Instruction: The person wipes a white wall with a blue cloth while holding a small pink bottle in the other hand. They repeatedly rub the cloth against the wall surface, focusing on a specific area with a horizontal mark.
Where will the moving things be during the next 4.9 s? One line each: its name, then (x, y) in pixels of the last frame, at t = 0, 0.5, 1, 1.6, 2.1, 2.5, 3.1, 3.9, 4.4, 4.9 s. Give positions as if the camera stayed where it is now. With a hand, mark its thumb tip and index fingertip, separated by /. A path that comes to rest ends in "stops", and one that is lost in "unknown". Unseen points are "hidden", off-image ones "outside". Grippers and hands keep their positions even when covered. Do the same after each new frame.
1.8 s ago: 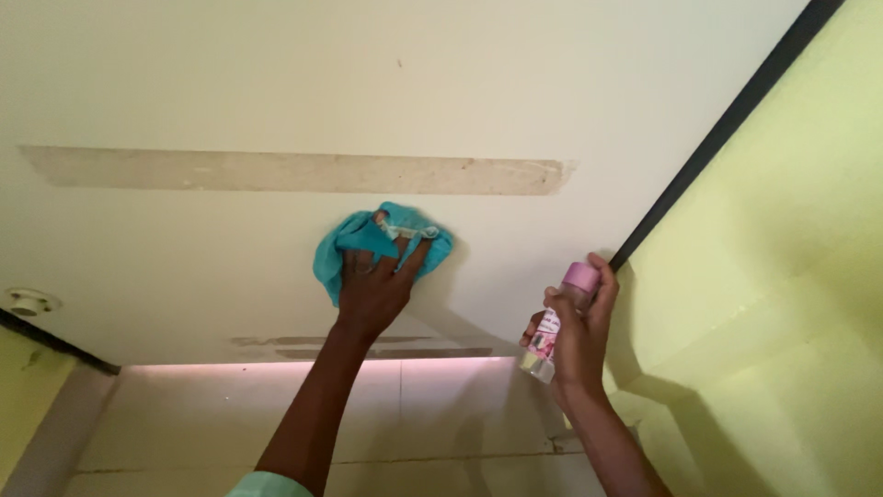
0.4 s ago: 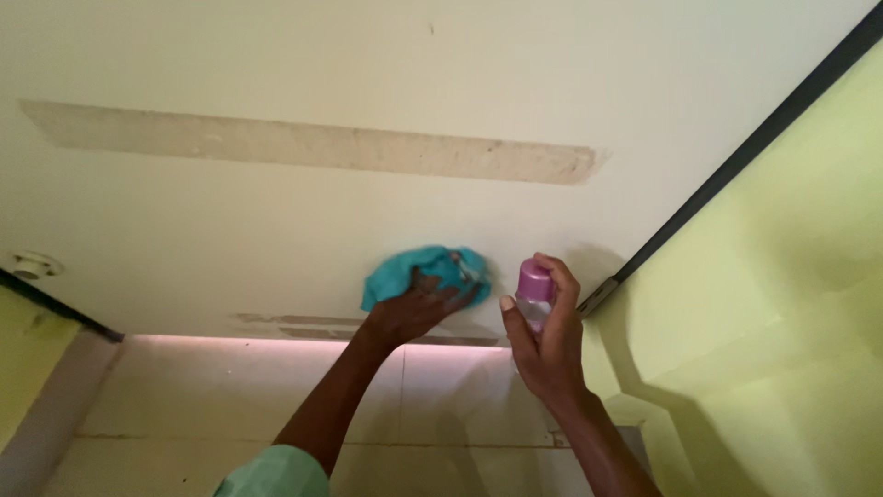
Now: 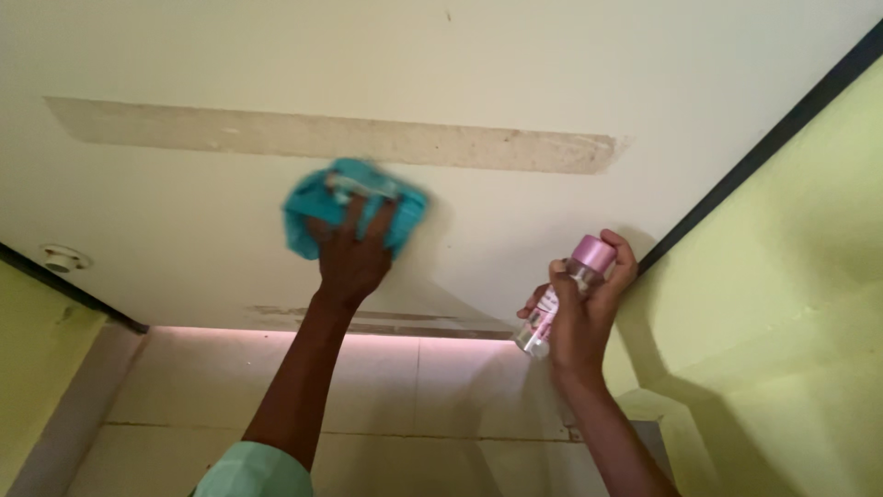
blue cloth: (355, 204) (220, 224) (291, 218) (276, 228) (287, 297) (360, 307) (446, 303) (379, 236) (460, 302) (589, 219)
small bottle with pink cap: (564, 295) (575, 289) (515, 291) (491, 290) (488, 300) (466, 297) (486, 295) (560, 280) (616, 285) (630, 332)
left hand: (391, 229)/(401, 207) (266, 212)/(213, 195) (337, 226)/(315, 199) (326, 237)/(288, 207) (252, 289)/(253, 308) (313, 293)/(322, 307) (413, 288)/(415, 299) (411, 237)/(362, 206) (473, 328)/(506, 324) (607, 276)/(650, 264)
right hand: (549, 270)/(593, 232) (559, 266)/(602, 228) (494, 296)/(512, 252) (473, 298)/(485, 255) (472, 312)/(479, 267) (454, 312)/(457, 268) (470, 306)/(478, 261) (535, 281)/(565, 237) (592, 277)/(642, 236) (629, 301)/(681, 281)

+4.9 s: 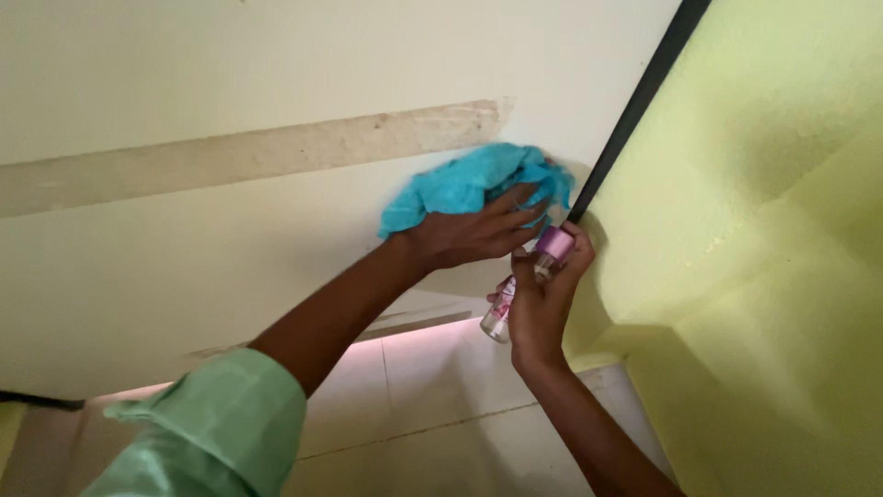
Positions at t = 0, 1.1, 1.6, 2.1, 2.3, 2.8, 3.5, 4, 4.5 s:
blue cloth: (476, 189) (446, 245) (443, 273) (215, 261) (187, 267) (110, 295) (83, 273) (278, 235) (92, 265)
small bottle with pink cap: (526, 283) (532, 293) (524, 277) (509, 261) (479, 256) (474, 260) (488, 253) (462, 257) (468, 256)
left hand: (503, 239)/(536, 220) (469, 289)/(483, 277) (466, 301)/(482, 288) (272, 275)/(261, 246) (241, 274)/(202, 247) (100, 269)/(37, 288) (78, 240)/(12, 256) (313, 253)/(307, 218) (48, 236)/(1, 254)
right hand: (518, 256)/(559, 228) (530, 260)/(564, 235) (514, 252)/(546, 220) (496, 238)/(527, 206) (461, 248)/(486, 211) (455, 255)/(476, 220) (466, 251)/(489, 215) (439, 257)/(461, 217) (445, 255)/(467, 216)

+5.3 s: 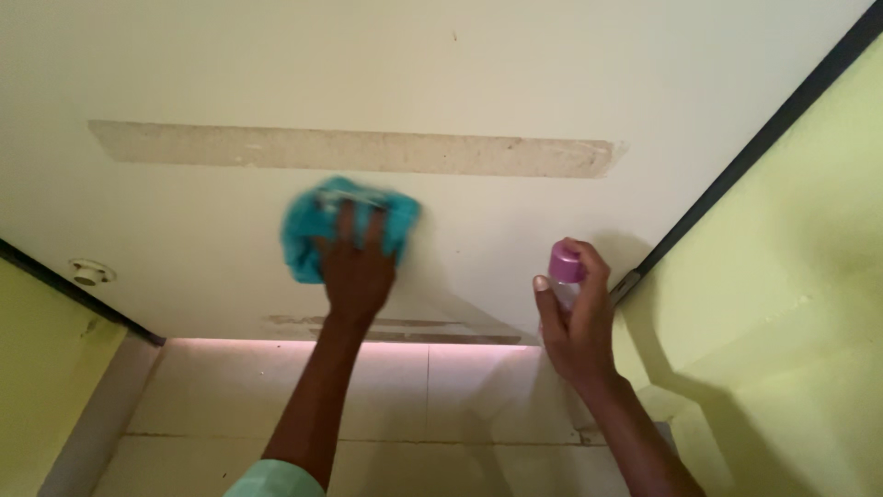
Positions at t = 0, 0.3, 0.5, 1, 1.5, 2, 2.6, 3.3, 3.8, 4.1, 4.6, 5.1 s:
blue cloth: (350, 225) (239, 219) (262, 204) (416, 174) (585, 109) outside outside outside (724, 112) outside (720, 75) (692, 121)
small bottle with pink cap: (564, 282) (564, 285) (559, 288) (604, 294) (667, 323) (679, 312) (706, 307) (742, 298) (750, 298) (738, 294) (728, 289) (728, 294)
left hand: (389, 238)/(378, 205) (233, 182)/(182, 190) (292, 176)/(235, 170) (478, 191)/(492, 151) (627, 182)/(678, 168) outside unknown
right hand: (538, 277)/(570, 239) (541, 279)/(570, 242) (535, 281)/(565, 243) (579, 280)/(614, 241) (656, 295)/(704, 255) (670, 288)/(713, 254) (693, 281)/(737, 244) (739, 272)/(792, 243) (740, 275)/(790, 243) (728, 269)/(779, 238) (720, 266)/(765, 238) (719, 268)/(767, 239)

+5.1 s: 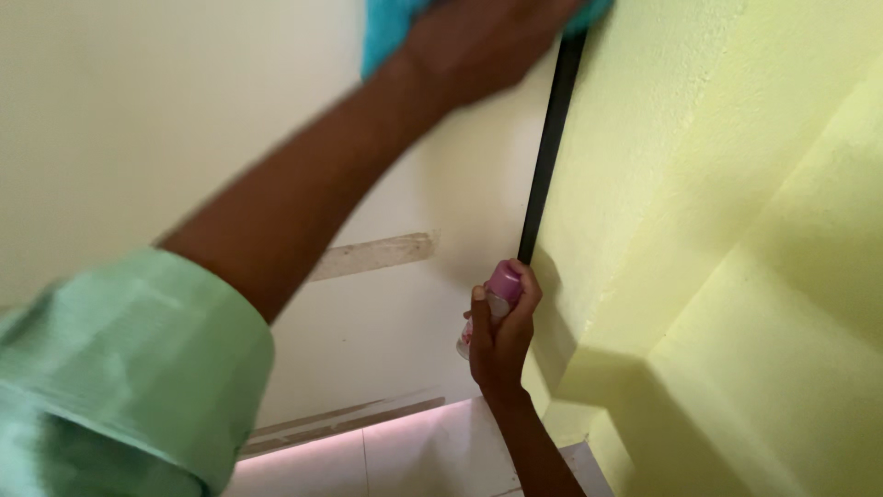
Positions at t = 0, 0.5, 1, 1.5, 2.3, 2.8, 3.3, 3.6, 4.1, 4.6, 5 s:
blue cloth: (457, 190) (459, 215) (453, 175) (431, 170) (405, 267) (327, 279) (242, 292) (151, 333) (107, 346) (307, 327) (286, 315)
small bottle with pink cap: (491, 306) (495, 319) (505, 309) (503, 313) (494, 316) (476, 316) (433, 314) (425, 318) (402, 321) (395, 323) (402, 325)
right hand: (479, 289)/(509, 264) (482, 307)/(513, 277) (492, 294)/(523, 266) (486, 300)/(512, 270) (477, 307)/(502, 277) (461, 307)/(486, 279) (416, 312)/(438, 281) (407, 316)/(427, 285) (383, 323)/(403, 291) (376, 329)/(394, 296) (384, 330)/(399, 298)

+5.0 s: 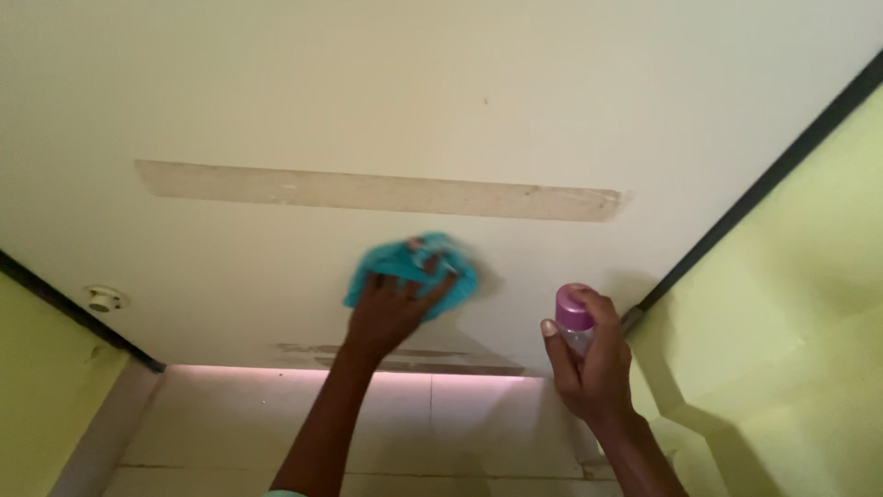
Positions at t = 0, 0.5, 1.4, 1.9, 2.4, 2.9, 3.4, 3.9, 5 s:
blue cloth: (413, 273) (442, 297) (449, 346) (545, 286) (538, 349) (641, 279) (577, 338) (547, 358) (486, 383)
small bottle with pink cap: (575, 326) (574, 337) (560, 352) (631, 365) (631, 388) (644, 403) (653, 413) (652, 409) (620, 400)
left hand: (419, 299)/(454, 276) (446, 320)/(479, 303) (453, 368)/(486, 358) (543, 317)/(590, 299) (540, 373)/(562, 373) (641, 315)/(694, 295) (578, 368)/(609, 362) (566, 376)/(569, 374) (505, 417)/(515, 411)
right hand: (548, 326)/(579, 293) (549, 336)/(573, 305) (539, 361)/(557, 320) (633, 332)/(665, 315) (636, 356)/(675, 342) (654, 366)/(690, 350) (658, 372)/(696, 354) (659, 369)/(698, 351) (615, 372)/(641, 346)

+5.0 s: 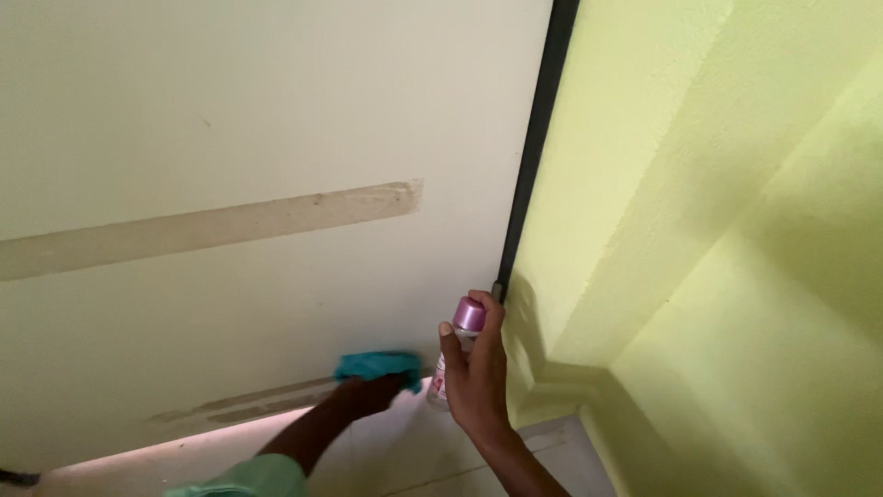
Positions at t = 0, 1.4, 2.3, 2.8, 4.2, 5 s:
blue cloth: (379, 369) (406, 356) (347, 366) (220, 376) (185, 382) (243, 399)
small bottle with pink cap: (457, 349) (397, 368) (426, 358) (409, 348) (374, 355) (365, 359)
left hand: (402, 396)/(413, 388) (435, 385)/(445, 374) (369, 383)/(377, 377) (249, 396)/(260, 389) (175, 372)/(184, 382) (216, 383)/(213, 387)
right hand: (446, 325)/(471, 296) (405, 331)/(427, 322) (434, 327)/(461, 322) (417, 320)/(443, 311) (363, 330)/(386, 303) (350, 338)/(374, 309)

